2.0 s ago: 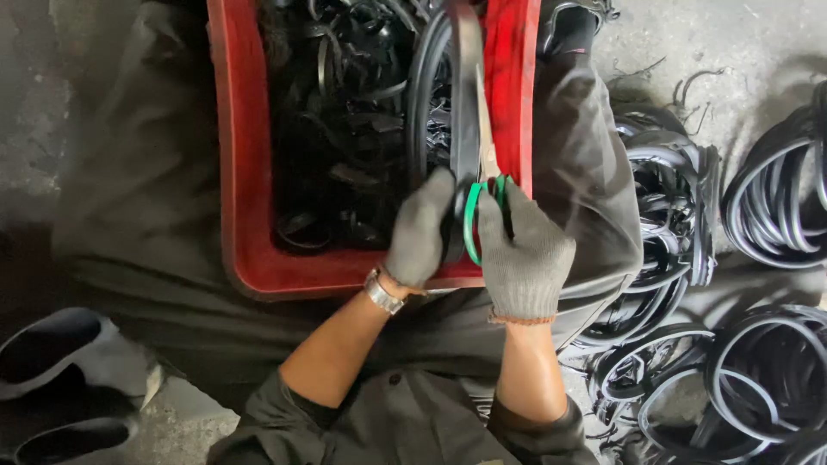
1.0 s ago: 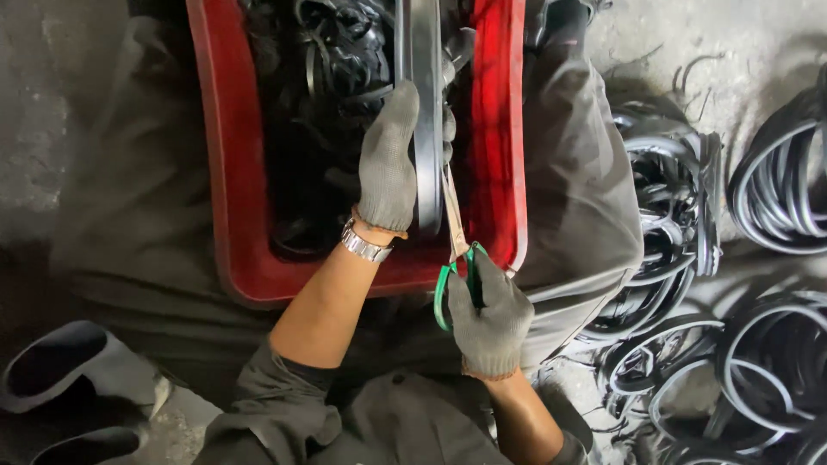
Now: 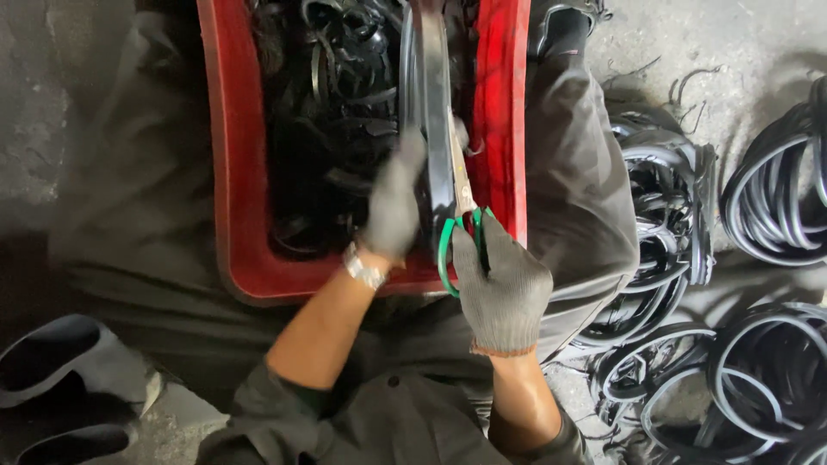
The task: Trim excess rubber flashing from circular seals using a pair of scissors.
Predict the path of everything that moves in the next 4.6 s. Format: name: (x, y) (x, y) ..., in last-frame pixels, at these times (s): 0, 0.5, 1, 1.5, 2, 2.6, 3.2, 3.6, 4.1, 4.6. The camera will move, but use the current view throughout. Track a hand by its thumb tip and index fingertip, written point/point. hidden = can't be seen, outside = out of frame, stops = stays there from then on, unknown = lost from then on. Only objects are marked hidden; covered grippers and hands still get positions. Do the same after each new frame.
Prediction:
green-handled scissors: (465, 201) (482, 261) (455, 239) (455, 221) (458, 207) (463, 195) (456, 255) (448, 245) (451, 225) (472, 162)
black rubber ring seal: (429, 114) (448, 119) (423, 110) (426, 106) (428, 99) (424, 130) (423, 129) (415, 132) (421, 121) (435, 135)
left hand: (405, 138)/(450, 124) (420, 38)/(493, 44) (391, 65)/(450, 66) (403, 89)/(452, 101) (410, 113)/(453, 103) (394, 113)/(429, 102) (401, 62)/(435, 77) (386, 62)/(431, 62) (401, 105)/(442, 102) (425, 146)/(442, 136)
right hand: (461, 227)/(477, 210) (481, 292)/(504, 263) (445, 266)/(475, 243) (441, 247)/(472, 232) (448, 233)/(472, 222) (465, 225)/(480, 203) (451, 284)/(478, 255) (439, 273)/(470, 248) (442, 251)/(465, 237) (469, 192)/(489, 172)

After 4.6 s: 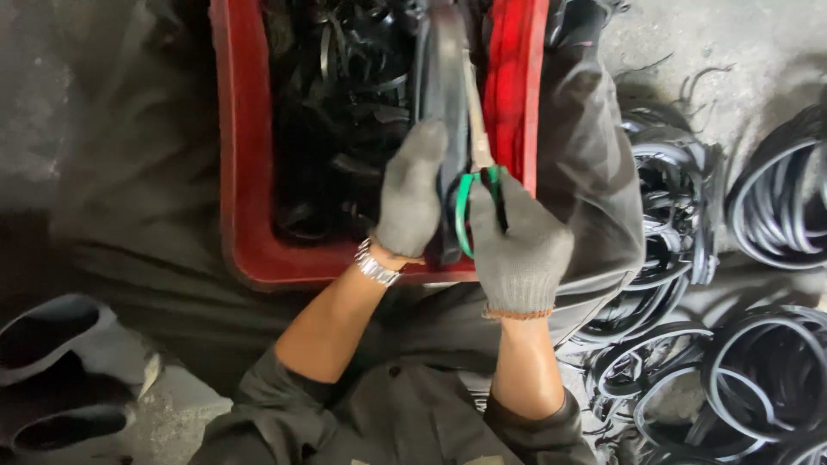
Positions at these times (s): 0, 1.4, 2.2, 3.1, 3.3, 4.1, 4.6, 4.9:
green-handled scissors: (481, 155) (465, 221) (481, 169) (456, 219) (482, 171) (617, 157) (601, 193) (622, 223)
black rubber ring seal: (443, 127) (444, 99) (449, 90) (435, 94) (446, 93) (423, 86) (465, 115) (491, 147)
left hand: (433, 138)/(450, 128) (427, 62)/(464, 53) (437, 120)/(467, 102) (415, 105)/(453, 93) (417, 112)/(451, 96) (203, 88)/(232, 74) (325, 73)/(317, 64) (460, 112)/(449, 94)
right hand: (478, 184)/(497, 165) (455, 249)/(480, 225) (472, 199)/(495, 181) (441, 248)/(476, 227) (470, 205)/(489, 185) (579, 201)/(549, 162) (550, 217)/(556, 201) (585, 202)/(612, 227)

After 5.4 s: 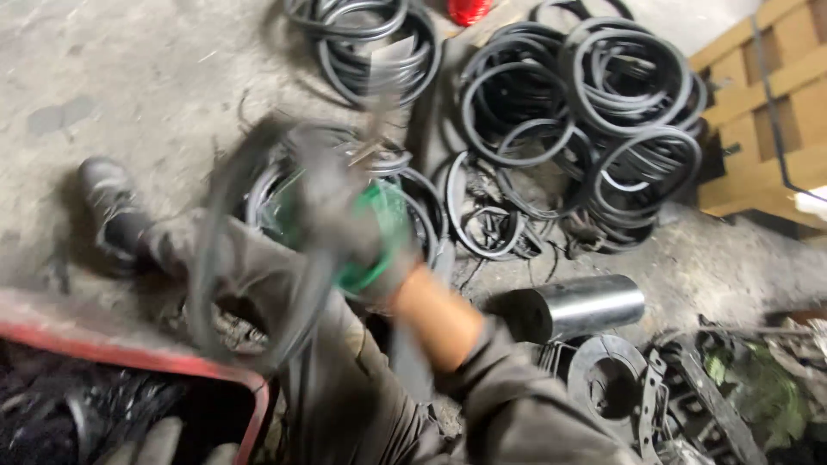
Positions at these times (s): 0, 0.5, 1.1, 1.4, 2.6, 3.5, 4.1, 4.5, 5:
green-handled scissors: (355, 174) (626, 168) (325, 177) (283, 136) hidden outside (62, 435) outside outside
black rubber ring seal: (265, 252) (592, 46) (592, 46) (592, 46) hidden hidden hidden hidden hidden
black rubber ring seal with ragged flashing: (327, 140) (327, 140) (327, 140) (315, 138) hidden (71, 459) outside outside outside
left hand: (147, 419)/(145, 406) (159, 411)/(156, 399) (219, 438)/(215, 433) (211, 447)/(212, 445) (111, 436)/(103, 435) (186, 455)/(187, 427) outside outside outside
right hand: (381, 191)/(351, 176) (590, 165)/(593, 164) (334, 186)/(356, 183) (307, 142)/(327, 128) unknown

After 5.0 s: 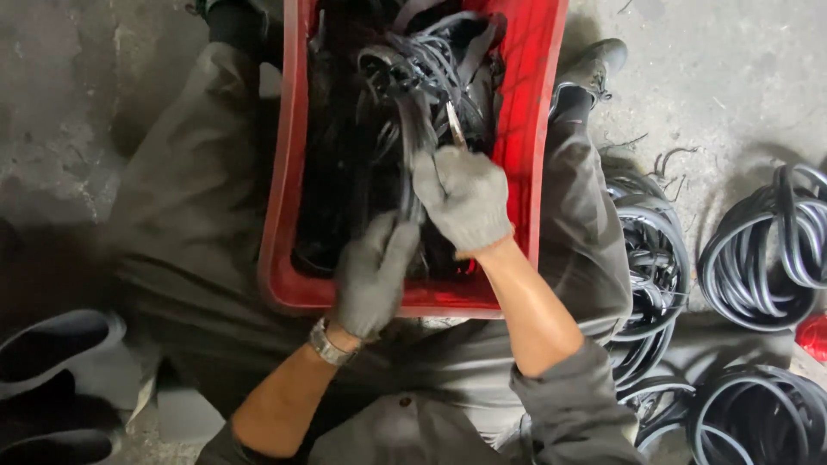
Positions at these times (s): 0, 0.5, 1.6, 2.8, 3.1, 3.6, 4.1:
black rubber ring seal with ragged flashing: (407, 174) (385, 190) (342, 169) (327, 201) (312, 186) (329, 175) (365, 174)
left hand: (414, 227)/(418, 220) (322, 313)/(340, 307) (262, 233)/(320, 230) (230, 232)/(291, 260) (207, 235)/(278, 281) (228, 154)/(327, 152) (366, 225)/(395, 215)
right hand: (418, 153)/(437, 180) (472, 13)/(480, 24) (367, 302)/(357, 233) (463, 186)/(465, 168) (400, 210)/(426, 208) (381, 235)/(399, 248) (390, 263)/(390, 269)

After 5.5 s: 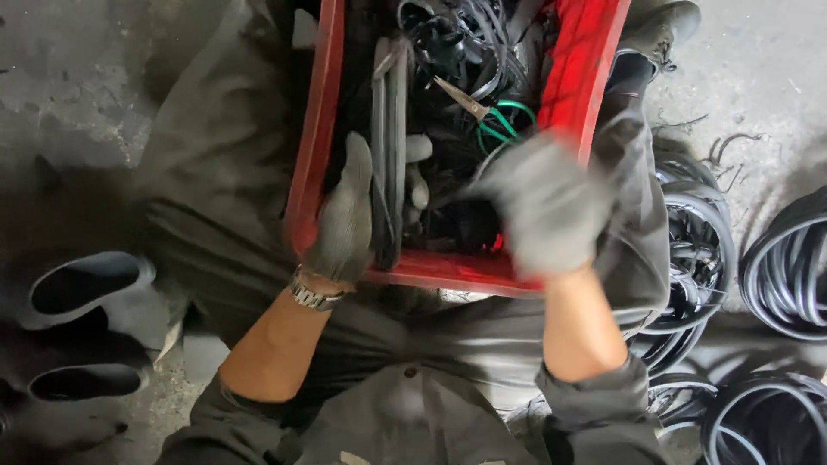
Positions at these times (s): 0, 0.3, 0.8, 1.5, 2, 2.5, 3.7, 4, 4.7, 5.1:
black rubber ring seal with ragged flashing: (390, 152) (385, 156) (396, 150) (397, 152) (404, 162) (439, 157) (404, 166) (413, 171) (381, 146) (388, 141)
left hand: (346, 140)/(423, 147) (335, 151)/(415, 154) (338, 158)/(423, 144) (354, 151)/(429, 141) (353, 167)/(442, 151) (413, 182)/(475, 162) (369, 199)/(431, 238) (372, 217)/(430, 248) (327, 164)/(374, 170) (305, 146)/(340, 151)
right hand: (522, 176)/(503, 170) (560, 111)/(575, 109) (419, 240)/(440, 223) (609, 143)/(603, 156) (466, 205)/(482, 177) (492, 180)/(499, 180) (427, 94)/(419, 75) (525, 23)/(497, 40) (427, 211)/(416, 183) (411, 220)/(408, 206)

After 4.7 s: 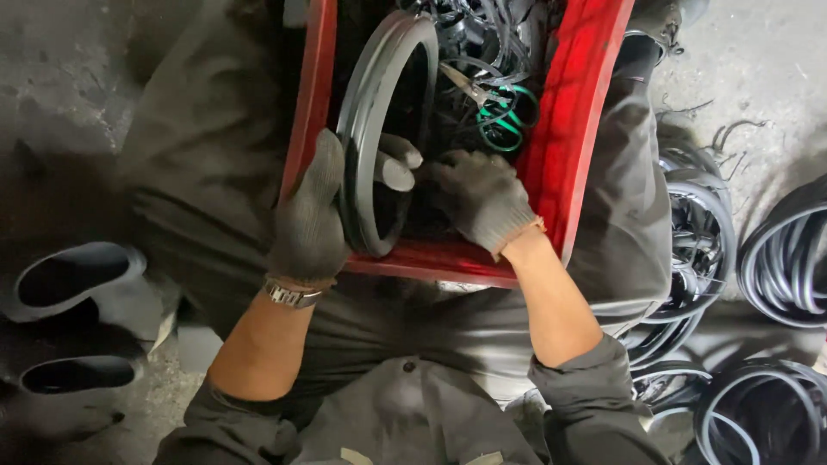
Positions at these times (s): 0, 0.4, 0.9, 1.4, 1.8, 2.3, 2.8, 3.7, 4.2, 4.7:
black rubber ring seal with ragged flashing: (388, 133) (393, 127) (376, 183) (326, 139) (328, 126) (359, 99) (306, 99) (454, 135) (382, 104) (356, 128)
left hand: (329, 152)/(379, 159) (307, 132)/(343, 137) (220, 132)/(311, 221) (181, 125)/(281, 209) (199, 101)/(295, 160) (235, 35)/(331, 87) (136, 8)/(236, 65) (461, 164)/(488, 153) (312, 55)/(384, 60) (309, 113)/(376, 121)
right hand: (432, 201)/(422, 171) (414, 209)/(411, 194) (578, 35)/(579, 46) (516, 102)/(529, 76) (441, 219)/(443, 210) (427, 237)/(433, 233) (483, 223)/(483, 206) (430, 279)/(439, 278) (473, 253)/(486, 203) (515, 118)/(510, 127)

